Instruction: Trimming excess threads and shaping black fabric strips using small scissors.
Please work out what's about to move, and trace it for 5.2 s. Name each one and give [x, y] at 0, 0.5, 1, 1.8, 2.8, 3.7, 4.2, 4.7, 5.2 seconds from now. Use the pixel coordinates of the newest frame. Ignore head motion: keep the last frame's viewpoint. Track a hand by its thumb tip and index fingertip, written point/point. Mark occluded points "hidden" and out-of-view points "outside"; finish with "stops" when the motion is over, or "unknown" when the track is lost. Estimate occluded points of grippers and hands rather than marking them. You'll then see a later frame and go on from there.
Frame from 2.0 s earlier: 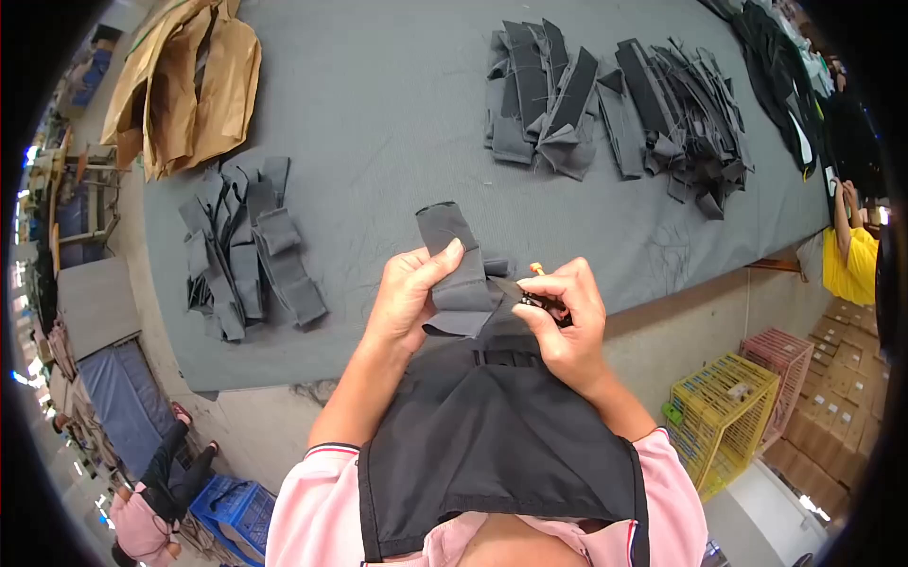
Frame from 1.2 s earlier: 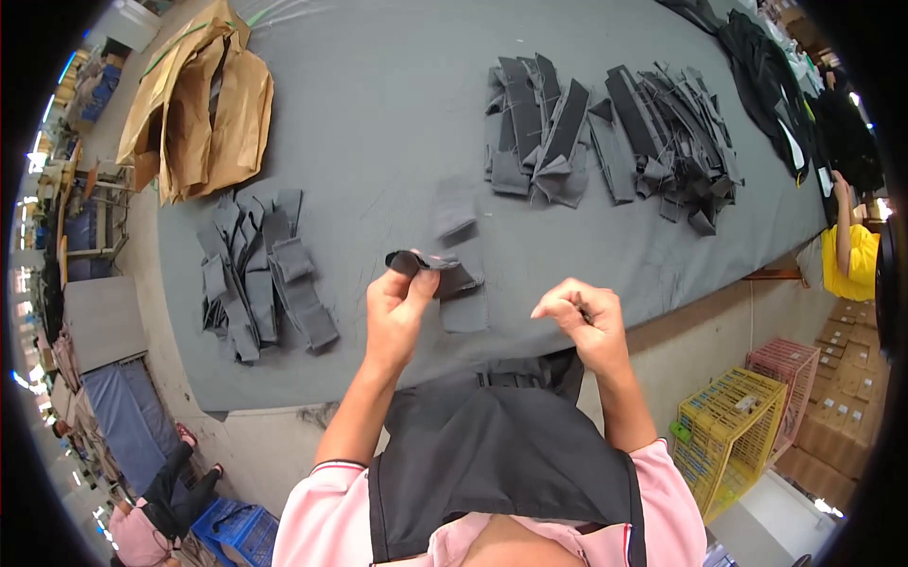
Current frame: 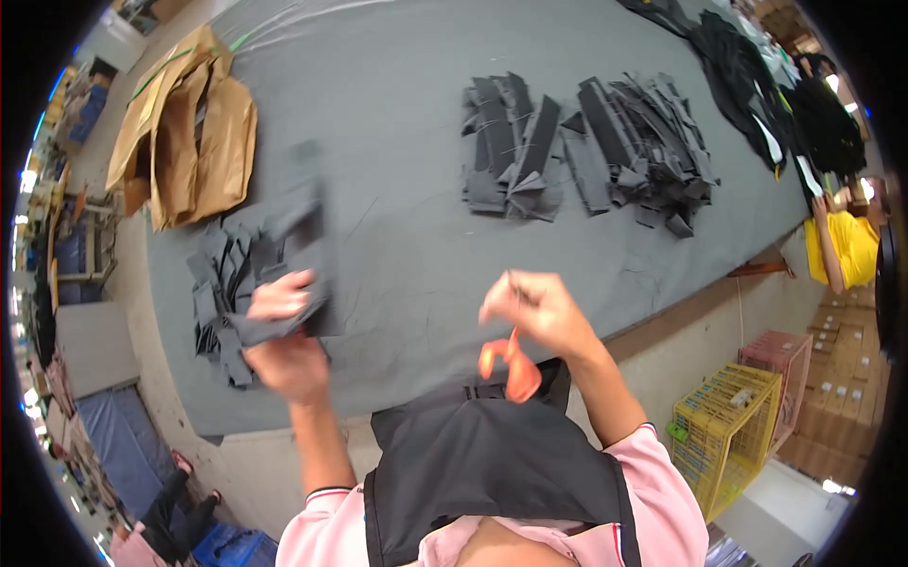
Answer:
gray-black fabric strip: [301, 276] [253, 291] stops
gray-black fabric strip: [538, 147] [546, 135] [465, 275] [470, 304] [458, 310] [454, 330] [446, 345] [448, 345] hidden
small black thread snips with orange cord: [518, 289] [583, 192] [512, 285] [490, 270] hidden [487, 312] [480, 311] [506, 293] [482, 323]
left hand: [250, 331]/[298, 313] [263, 296]/[270, 289] [490, 295]/[479, 246] [472, 298]/[470, 248] [435, 250]/[451, 288] [433, 271]/[446, 295] [434, 271]/[457, 309] [442, 277]/[459, 317] unknown
right hand: [492, 298]/[484, 310] [521, 154]/[563, 129] [474, 309]/[475, 266] [464, 278]/[469, 235] [482, 304]/[488, 268] [494, 320]/[485, 298] [499, 317]/[488, 301] [505, 302]/[499, 281] [495, 332]/[487, 312]

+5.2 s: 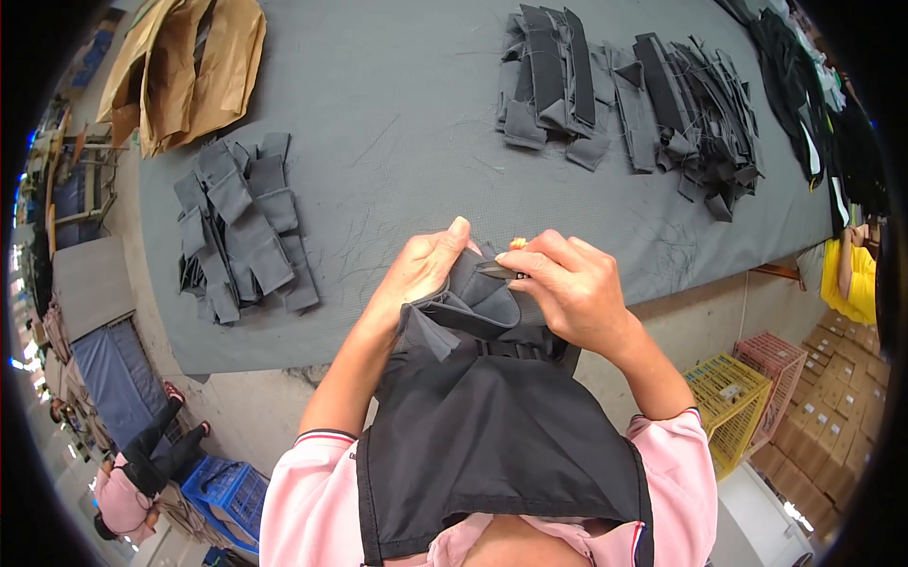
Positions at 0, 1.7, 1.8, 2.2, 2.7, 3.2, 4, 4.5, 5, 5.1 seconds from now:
gray-black fabric strip: hidden [471, 301] [468, 300] [462, 309] [456, 312] [453, 312] [451, 316] [468, 289] [472, 229] [470, 226]
small black thread snips with orange cord: [506, 272] [565, 317] [593, 312] [505, 297] [485, 310] [482, 315] [482, 318] [548, 329] [516, 252] [517, 274]
right hand: [519, 285]/[515, 261] [508, 323]/[511, 321] [525, 332]/[532, 327] [518, 312]/[519, 289] [510, 309]/[506, 300] [506, 319]/[498, 305] [511, 316]/[494, 307] [527, 310]/[513, 273] [505, 265]/[496, 247] [510, 283]/[511, 256]

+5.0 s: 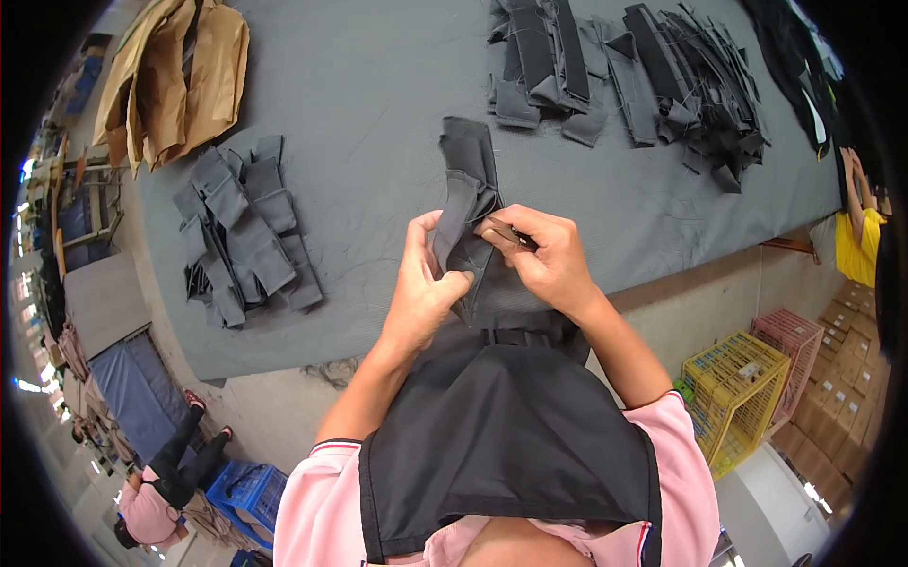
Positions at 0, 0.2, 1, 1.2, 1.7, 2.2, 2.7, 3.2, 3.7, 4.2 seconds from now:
gray-black fabric strip: [467, 215] [465, 213] [481, 214] [474, 217] [426, 193] [418, 208] [408, 213] [410, 210] [410, 202] [423, 200]
small black thread snips with orange cord: [514, 235] [515, 257] [504, 271] [512, 261] [492, 259] [478, 284] [484, 289] [472, 289] [496, 267] [469, 260]
left hand: [471, 277]/[456, 215] [469, 272]/[449, 211] [470, 284]/[464, 218] [465, 275]/[455, 211] [413, 218]/[448, 206] [379, 197]/[437, 185] [364, 200]/[418, 179] [369, 202]/[422, 179] [381, 204]/[433, 184] [395, 209]/[436, 192]
right hand: [504, 250]/[492, 232] [509, 268]/[507, 240] [522, 280]/[526, 261] [529, 274]/[530, 250] [467, 263]/[470, 242] [476, 293]/[483, 268] [480, 295]/[486, 272] [477, 297]/[480, 276] [489, 274]/[495, 251] [474, 269]/[478, 249]

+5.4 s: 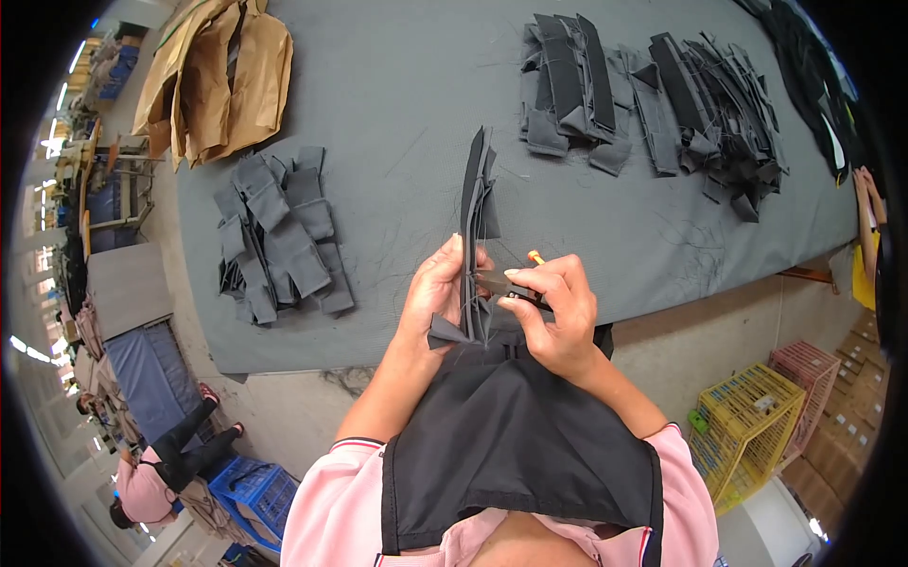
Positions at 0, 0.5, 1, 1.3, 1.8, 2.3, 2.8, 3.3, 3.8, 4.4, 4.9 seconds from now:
gray-black fabric strip: [474, 234] [473, 234] [469, 234] [473, 233] [464, 233] [478, 239] [460, 233] [478, 246] [484, 256] [494, 262] [503, 267]
small black thread snips with orange cord: [512, 289] [515, 292] [522, 295] [518, 296] [531, 310] [495, 299] [531, 286] [560, 284] [546, 248] [523, 248] [556, 227]
left hand: [449, 234]/[473, 254] [451, 234]/[473, 243] [446, 230]/[467, 245] [450, 234]/[473, 240] [442, 229]/[465, 232] [479, 249]/[481, 269] [440, 238]/[458, 222] [458, 237]/[491, 230] [461, 246]/[487, 242] [499, 269]/[499, 250] [507, 272]/[495, 229]
right hand: [507, 296]/[516, 273] [507, 301]/[520, 279] [523, 305]/[534, 286] [517, 305]/[527, 285] [524, 310]/[533, 292] [490, 302]/[495, 284] [500, 295]/[511, 269] [535, 289]/[549, 256] [544, 255]/[550, 236] [523, 256]/[526, 236] [543, 236]/[550, 215]

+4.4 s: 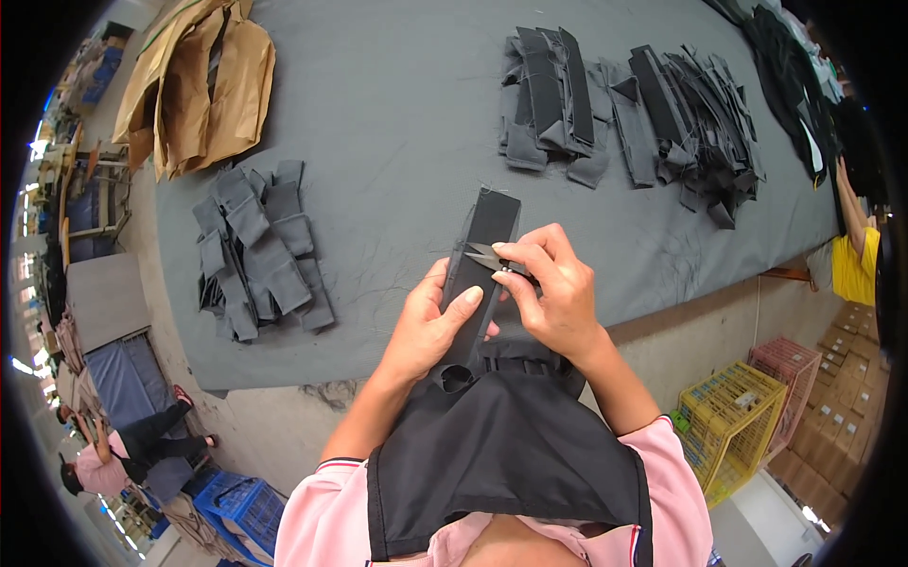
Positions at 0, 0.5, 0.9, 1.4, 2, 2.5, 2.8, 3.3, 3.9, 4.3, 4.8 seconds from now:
gray-black fabric strip: [475, 278] [484, 282] [490, 287] [479, 300] [471, 328] [475, 341] [475, 342] [497, 298] [508, 304] [487, 287] [495, 285]
small black thread snips with orange cord: [504, 264] [536, 242] [556, 241] [568, 254] [560, 259] [556, 275] [555, 283] [559, 285] [573, 288] [564, 294] [550, 286]
left hand: [480, 285]/[480, 265] [489, 287]/[475, 244] [494, 299]/[480, 242] [475, 245]/[504, 218] [489, 280]/[519, 266] [500, 293]/[525, 280] [505, 297]/[532, 283] [507, 307]/[519, 279] [506, 308]/[517, 295] [508, 304]/[516, 267] [503, 313]/[510, 262]
right hand: [504, 272]/[507, 252] [524, 252]/[530, 231] [535, 234]/[543, 221] [560, 258]/[571, 232] [561, 274]/[563, 250] [568, 286]/[563, 264] [570, 289]/[565, 269] [550, 291]/[540, 274] [554, 289]/[544, 279] [555, 299]/[558, 277] [558, 295]/[548, 280]

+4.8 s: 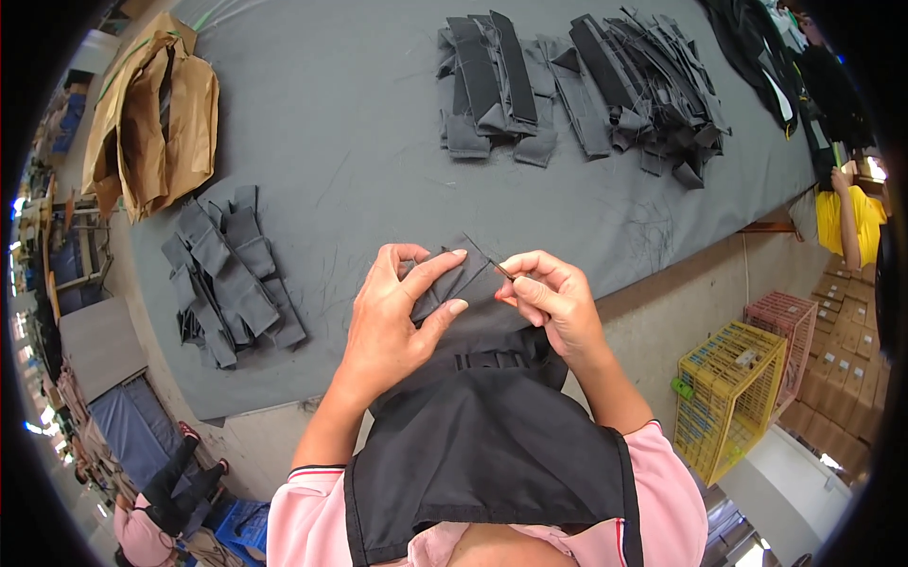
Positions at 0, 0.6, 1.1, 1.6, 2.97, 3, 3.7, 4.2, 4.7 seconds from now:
gray-black fabric strip: [447, 281] [447, 281] [444, 279] [468, 283] [444, 272] [443, 271] [449, 276] [448, 265] [449, 280]
small black thread snips with orange cord: [506, 274] [529, 287] [525, 284] [517, 220] [463, 267] [463, 266] [479, 270] [487, 301] [480, 273]
left hand: [460, 307]/[458, 255] [455, 305]/[460, 255] [453, 305]/[457, 256] [489, 328]/[442, 214] [456, 283]/[431, 234] [455, 284]/[430, 233] [461, 290]/[439, 237] [448, 279]/[442, 263] [457, 292]/[456, 283]
right hand: [515, 281]/[504, 267] [517, 290]/[523, 271] [516, 289]/[524, 268] [491, 232]/[503, 241] [469, 273]/[470, 251] [470, 273]/[469, 251] [478, 277]/[479, 252] [474, 301]/[462, 285] [459, 281]/[463, 254]

